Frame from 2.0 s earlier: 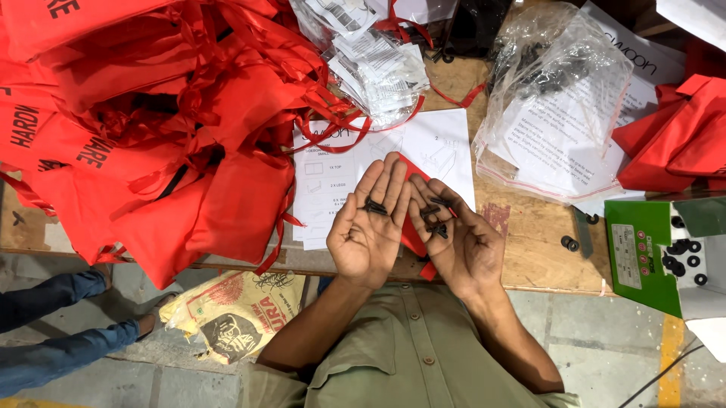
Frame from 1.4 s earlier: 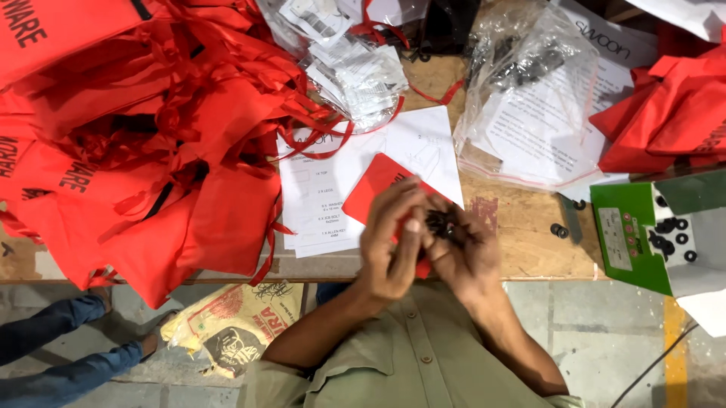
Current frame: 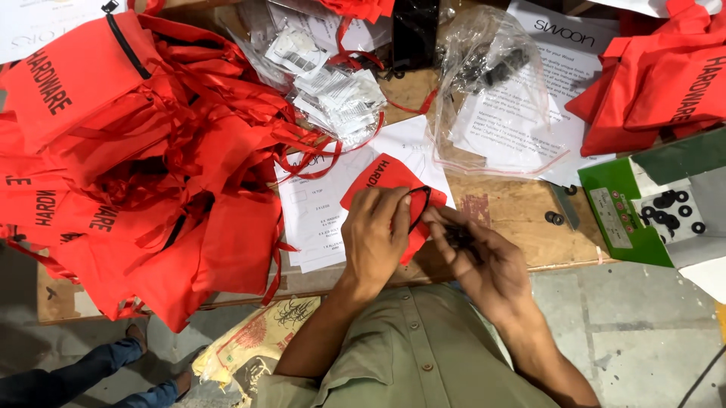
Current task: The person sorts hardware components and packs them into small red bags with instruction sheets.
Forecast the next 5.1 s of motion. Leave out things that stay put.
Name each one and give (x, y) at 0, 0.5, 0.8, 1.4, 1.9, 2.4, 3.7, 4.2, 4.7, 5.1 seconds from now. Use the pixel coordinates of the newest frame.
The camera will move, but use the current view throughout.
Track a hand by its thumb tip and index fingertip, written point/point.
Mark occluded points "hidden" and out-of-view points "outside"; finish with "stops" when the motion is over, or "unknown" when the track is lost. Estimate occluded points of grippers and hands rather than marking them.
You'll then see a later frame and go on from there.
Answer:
small red HARDWARE zip pouch: (389, 195) (411, 203) (409, 204) (436, 201) (435, 203) (430, 226) (432, 209) (425, 203) (419, 207) (415, 202)
bunch of black screws: (461, 239) (471, 253) (455, 249) (441, 228) hidden hidden hidden hidden hidden hidden
left hand: (405, 199)/(403, 188) (420, 219)/(420, 207) (419, 229)/(428, 210) (428, 230)/(436, 207) (411, 235)/(416, 214) (400, 234)/(403, 216) (419, 222)/(423, 209) (436, 223)/(440, 210) (438, 223)/(441, 209) (487, 218)/(505, 216)
right hand: (476, 223)/(444, 214) (489, 244)/(457, 227) (469, 240)/(442, 228) (469, 200)/(436, 210) (455, 203)/(417, 204) (464, 291)/(445, 261) (672, 217)/(676, 198) (616, 203)/(643, 194) (632, 207)/(649, 194) (601, 215)/(601, 207)

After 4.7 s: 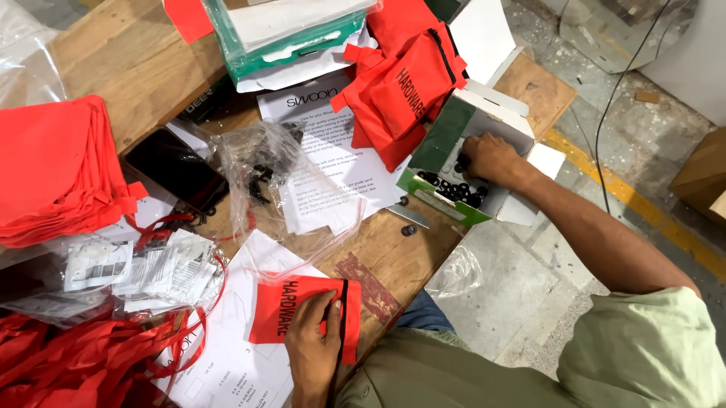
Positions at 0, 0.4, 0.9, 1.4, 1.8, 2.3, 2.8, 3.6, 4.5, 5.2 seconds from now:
bunch of black washers: hidden hidden (392, 267) (396, 248) (394, 232) (384, 241) (384, 233) (372, 235) (369, 236) (366, 236)
left hand: (335, 303)/(329, 290) (364, 277)/(380, 260) (371, 250)/(399, 236) (368, 236)/(397, 208) (397, 265)/(390, 199) (388, 274)/(376, 198) (377, 242)/(376, 197) (315, 238)/(358, 194) (303, 247)/(357, 193) (308, 242)/(351, 193)
right hand: (466, 175)/(469, 158) (437, 217)/(435, 209) (459, 162)/(466, 154) (475, 166)/(481, 158) (489, 177)/(488, 166) (425, 240)/(410, 220) (429, 234)/(416, 218) (408, 270)/(377, 242) (401, 273)/(376, 240) (403, 259)/(391, 236)

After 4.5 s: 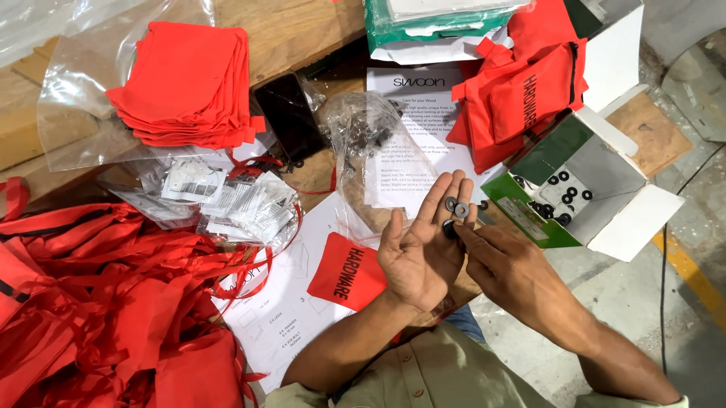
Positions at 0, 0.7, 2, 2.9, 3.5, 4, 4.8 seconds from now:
bunch of black washers: (455, 215) (450, 215) (462, 216) (463, 215) (463, 205) (467, 202) (455, 268)
left hand: (393, 208)/(451, 174) (396, 206)/(445, 173) (414, 206)/(461, 181) (412, 206)/(463, 179) (404, 204)/(454, 173) (410, 204)/(460, 175) (437, 243)/(446, 234)
right hand: (470, 261)/(456, 223) (475, 249)/(468, 225) (492, 186)/(492, 181) (489, 202)/(483, 185) (477, 244)/(472, 226) (471, 246)/(465, 230) (450, 250)/(420, 247)

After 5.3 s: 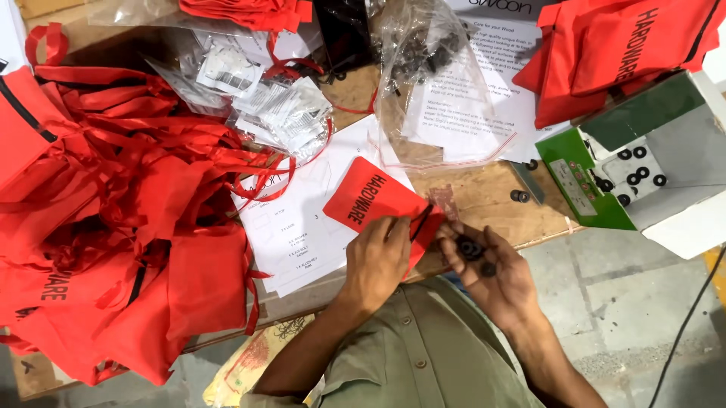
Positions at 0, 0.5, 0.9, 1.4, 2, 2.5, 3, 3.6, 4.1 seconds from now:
small red HARDWARE zip pouch: (381, 209) (388, 205) (398, 197) (384, 196) (375, 195) (349, 209) (293, 230) (219, 287) (219, 287)
bunch of black washers: (475, 254) (433, 228) (417, 220) hidden hidden hidden hidden hidden hidden
clear plastic packet with white barcode label: (229, 71) (229, 71) (229, 71) (229, 71) (229, 71) (229, 71) (229, 71) (259, 95) (262, 230)
left hand: (407, 238)/(407, 214) (406, 224)/(405, 207) (390, 220)/(387, 205) (372, 233)/(370, 218) (360, 238)/(363, 229) (325, 224)/(318, 214) (378, 235)/(374, 222) (311, 253)/(297, 234) (268, 235)/(268, 225)
right hand: (492, 228)/(457, 225) (453, 194)/(423, 206) (444, 184)/(406, 197) (433, 191)/(388, 196) (420, 202)/(383, 204) (401, 256)/(380, 240) (383, 192)/(366, 176) (316, 109)/(299, 92) (241, 75)/(236, 43)

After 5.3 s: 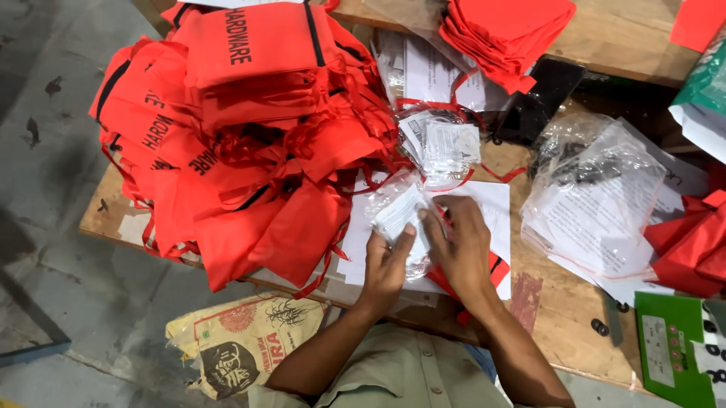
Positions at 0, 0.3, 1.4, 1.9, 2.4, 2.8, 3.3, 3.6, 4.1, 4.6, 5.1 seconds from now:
small red HARDWARE zip pouch: (467, 266) (467, 266) (507, 238) (509, 242) (512, 242) (517, 240) (510, 250) (475, 259) (458, 259) (487, 266) (482, 274)
clear plastic packet with white barcode label: (403, 221) (457, 253) (521, 334) (504, 309) (495, 307) (504, 301) (507, 298) (499, 286) (482, 276) (491, 271) hidden
left hand: (411, 233)/(413, 216) (446, 256)/(449, 237) (487, 282)/(476, 246) (486, 280)/(486, 272) (477, 279)/(481, 267) (479, 290)/(488, 271) (483, 302)/(493, 277) (471, 292)/(481, 273) (485, 263)/(489, 245) (493, 282)/(503, 264) (492, 288)/(507, 271)
right hand: (429, 215)/(441, 197) (446, 260)/(456, 220) (538, 340)/(545, 315) (524, 314)/(533, 300) (503, 306)/(507, 290) (521, 304)/(523, 292) (514, 288)/(516, 275) (511, 281)/(507, 264) (493, 279)/(493, 260) (488, 275)/(490, 265) (485, 276)/(485, 263)

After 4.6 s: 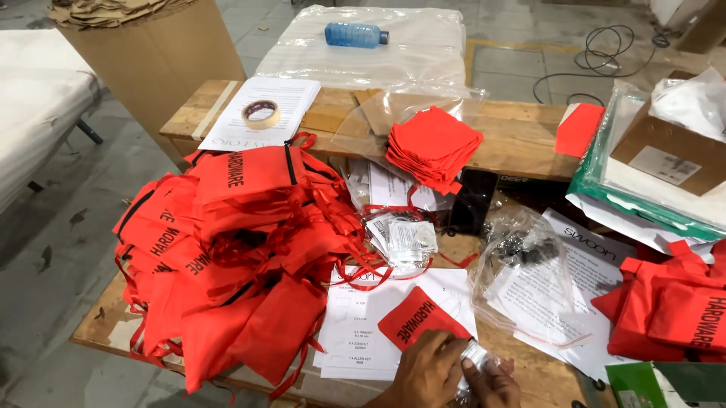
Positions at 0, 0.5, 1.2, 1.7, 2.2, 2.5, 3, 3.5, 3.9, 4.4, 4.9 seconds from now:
small red HARDWARE zip pouch: (422, 325) (424, 330) (434, 333) (433, 344) (432, 341) (436, 340) (427, 338) (430, 335) (426, 339) (428, 350) (490, 371)
left hand: (457, 362)/(464, 343) (456, 367)/(466, 348) (460, 352)/(459, 316) (461, 369)/(453, 315) (449, 385)/(455, 317) (456, 379)/(453, 320) (438, 405)/(450, 379) (438, 401)/(441, 394) (434, 393)/(430, 388) (425, 404)/(435, 400) (428, 372)/(425, 342)
right hand: (467, 367)/(469, 356) (463, 368)/(463, 353) (461, 378)/(460, 373) (466, 403)/(459, 367) (474, 398)/(471, 373) (462, 400)/(461, 372) (466, 382)/(465, 373) (450, 404)/(440, 365) (440, 401)/(435, 370) (459, 383)/(471, 353) (537, 384)/(536, 367)

